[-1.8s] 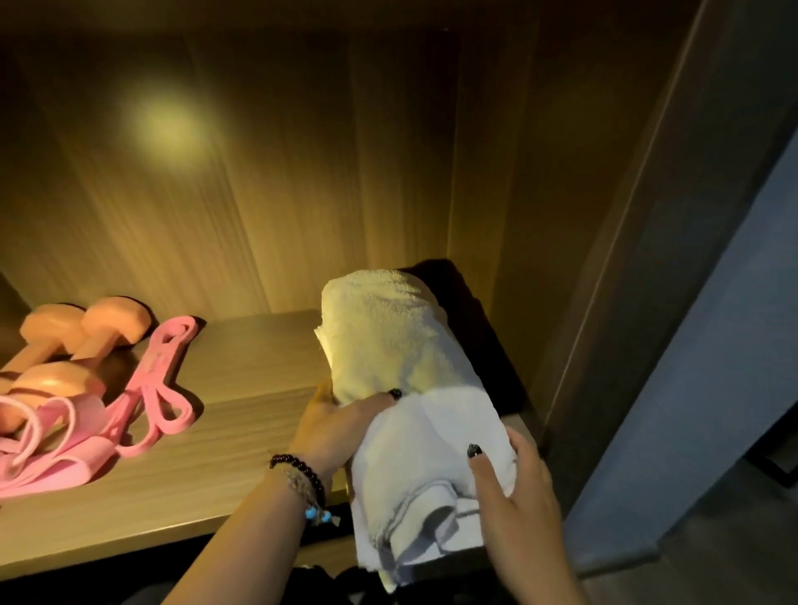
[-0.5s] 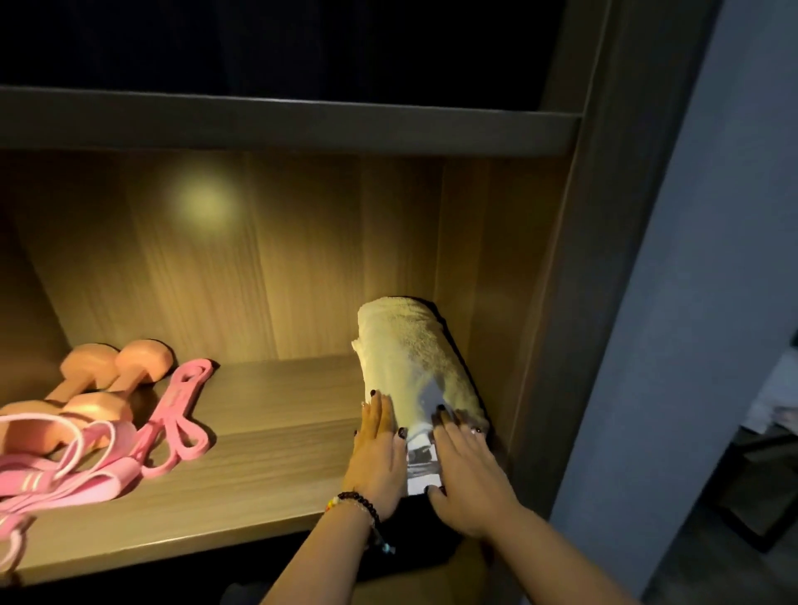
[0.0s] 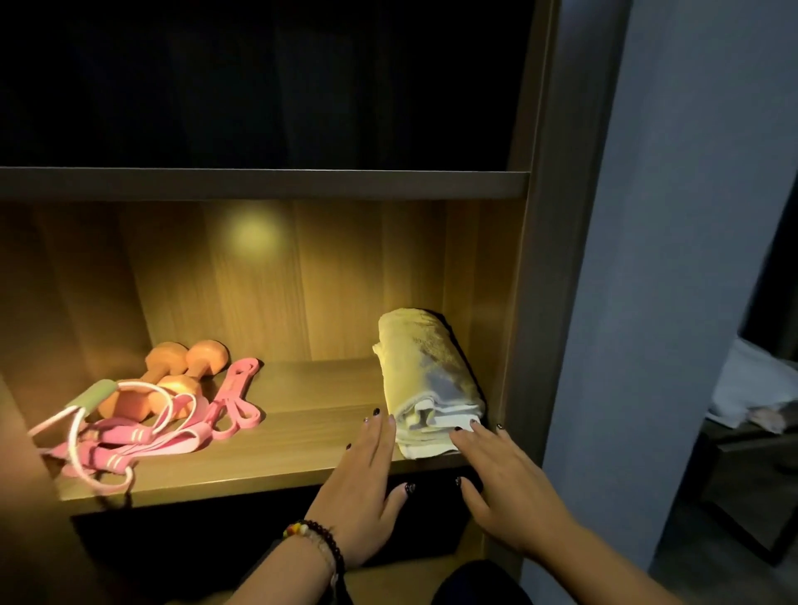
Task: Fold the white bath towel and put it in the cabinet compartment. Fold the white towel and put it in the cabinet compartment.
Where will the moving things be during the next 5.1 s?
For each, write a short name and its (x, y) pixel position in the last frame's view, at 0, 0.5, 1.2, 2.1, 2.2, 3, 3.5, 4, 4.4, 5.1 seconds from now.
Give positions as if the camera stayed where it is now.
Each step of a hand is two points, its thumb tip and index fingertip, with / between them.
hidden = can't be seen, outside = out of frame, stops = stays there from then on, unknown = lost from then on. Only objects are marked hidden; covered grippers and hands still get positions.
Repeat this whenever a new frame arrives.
white towel with gold lettering: (753, 380) (753, 380) (753, 380) (753, 380) (753, 380) (753, 380) (753, 380) (697, 344) (738, 284) outside
left hand: (410, 478)/(391, 409) (475, 470)/(460, 393) (641, 463)/(644, 405) outside outside outside outside/(777, 345) (737, 355)/(724, 354) (695, 255)/(686, 267) outside/(793, 87)
right hand: (455, 472)/(443, 422) (520, 496)/(535, 417) (674, 481)/(673, 433) outside outside outside outside outside (758, 271)/(738, 272) (763, 129)/(760, 133)

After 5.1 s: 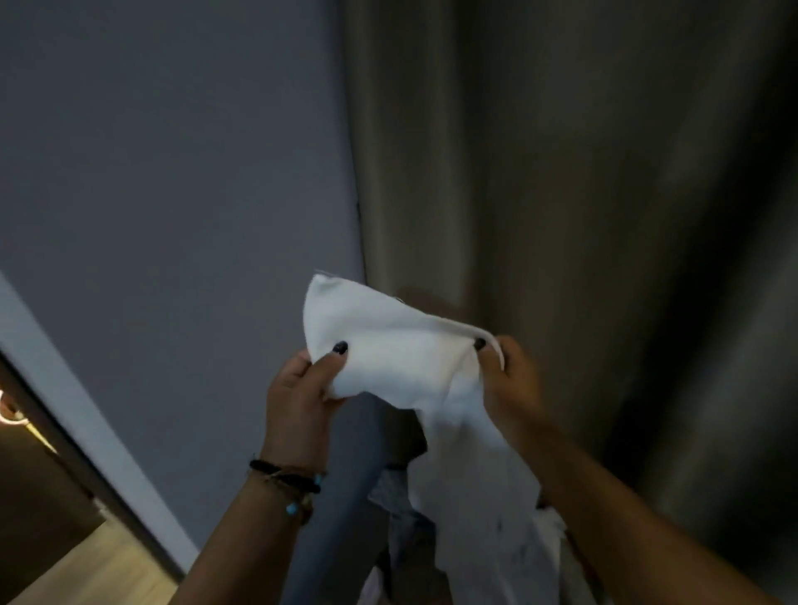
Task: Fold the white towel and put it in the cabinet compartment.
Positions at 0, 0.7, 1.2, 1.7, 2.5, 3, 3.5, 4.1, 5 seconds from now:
white towel with gold lettering: (455, 437) (450, 482) (438, 539) (451, 503) (478, 385) (447, 325) (358, 282) (214, 277) outside
left hand: (344, 350)/(347, 341) (429, 329)/(412, 319) (406, 439)/(415, 431) (370, 398)/(366, 405) (474, 222)/(470, 223) (282, 159)/(296, 166) (382, 50)/(325, 40) outside outside
right hand: (483, 347)/(476, 353) (431, 408)/(443, 425) (423, 476)/(408, 445) (504, 388)/(503, 403) (488, 318)/(507, 276) (545, 181)/(532, 169) outside (218, 339)/(296, 207) outside

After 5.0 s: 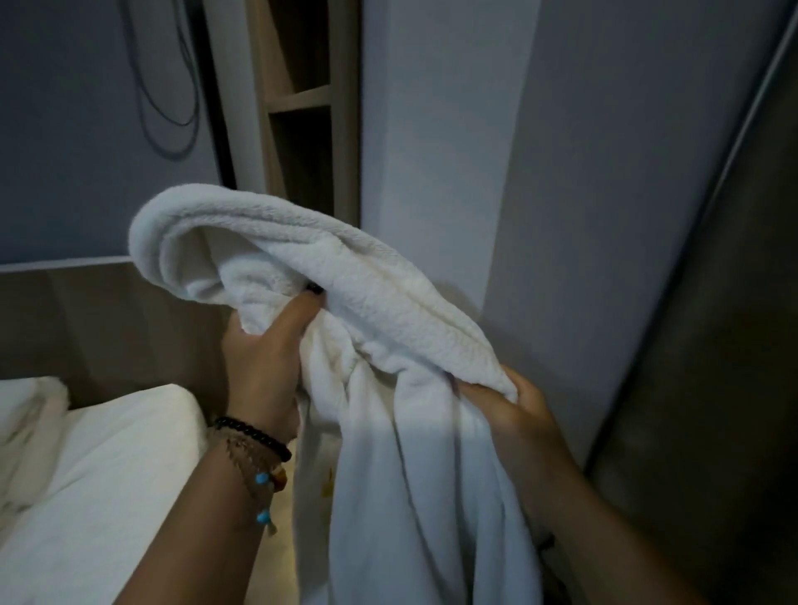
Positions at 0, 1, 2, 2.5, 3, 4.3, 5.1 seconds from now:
white towel with gold lettering: (393, 399) (213, 389) (208, 288) (244, 257) (267, 257) (214, 315) (275, 354)
left hand: (312, 286)/(288, 274) (168, 371)/(148, 366) unknown
right hand: (449, 375)/(444, 357) (273, 359)/(273, 354) (228, 285)/(235, 275) (260, 261)/(263, 254) (264, 269)/(274, 259) (241, 281)/(236, 288) (284, 341)/(290, 337)

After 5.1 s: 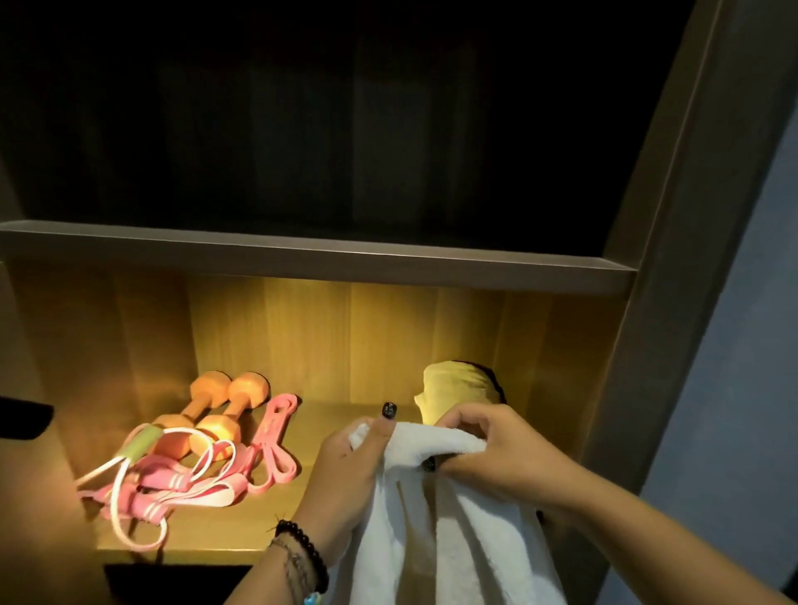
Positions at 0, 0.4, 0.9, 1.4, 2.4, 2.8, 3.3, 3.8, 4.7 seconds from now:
white towel with gold lettering: (443, 524) (409, 424) (391, 490) outside outside outside outside outside outside
left hand: (396, 414)/(409, 440) (385, 333)/(396, 364) (362, 372)/(363, 370) outside outside outside outside outside outside
right hand: (430, 466)/(427, 446) (416, 391)/(410, 402) (391, 466)/(396, 456) (455, 584)/(471, 579) outside outside outside outside outside

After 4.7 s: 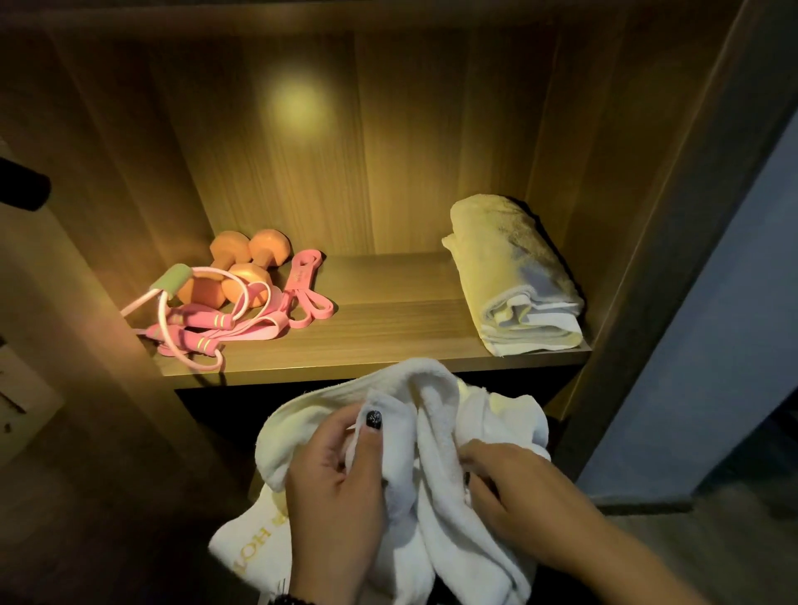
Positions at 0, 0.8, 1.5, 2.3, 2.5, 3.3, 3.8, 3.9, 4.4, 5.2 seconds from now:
white towel with gold lettering: (411, 480) (366, 488) (367, 514) (396, 487) (410, 412) outside outside outside (342, 164) (306, 348)
left hand: (372, 416)/(384, 399) (348, 418)/(353, 424) (357, 434)/(349, 368) (385, 399)/(387, 370) (387, 280)/(392, 245) unknown
right hand: (466, 465)/(447, 456) (382, 465)/(394, 464) (377, 415)/(389, 417) (415, 365)/(408, 370) (423, 270)/(420, 304) unknown

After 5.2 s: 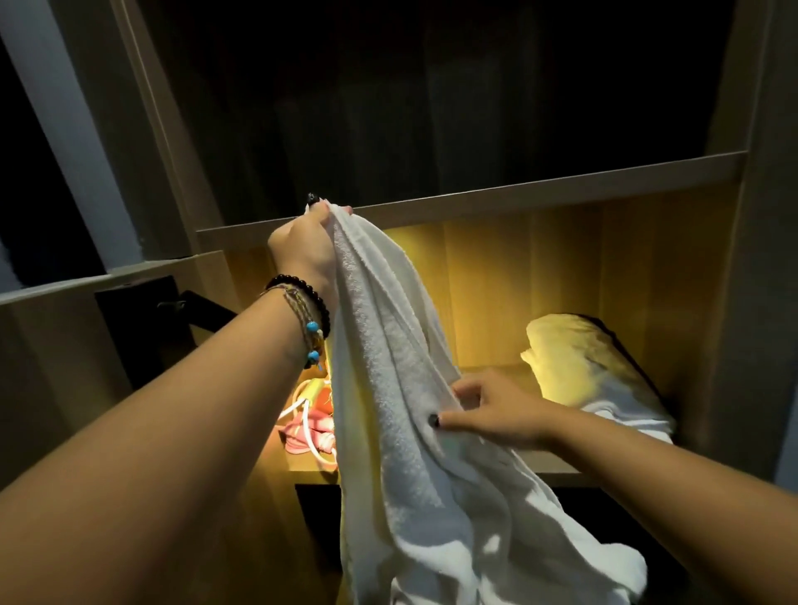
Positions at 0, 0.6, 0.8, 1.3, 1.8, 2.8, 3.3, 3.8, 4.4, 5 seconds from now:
white towel with gold lettering: (424, 449) (517, 416) (511, 435) (485, 448) (486, 512) (481, 533) (502, 513) (508, 502) (516, 516) (516, 503)
left hand: (332, 206)/(346, 214) (352, 288)/(346, 311) (361, 306)/(365, 319) (342, 339)/(339, 354) (415, 409)/(414, 416) (371, 417)/(374, 417) (384, 433)/(385, 433) (385, 425)/(382, 429) (375, 437)/(375, 448) (382, 436)/(382, 452)
right hand: (430, 420)/(456, 429) (531, 302)/(568, 318) (552, 360)/(570, 350) (517, 353)/(544, 349) (495, 415)/(527, 413) (534, 513)/(562, 516) (617, 465)/(616, 444) (681, 486)/(692, 478) (704, 488)/(669, 468) (671, 467)/(683, 472)

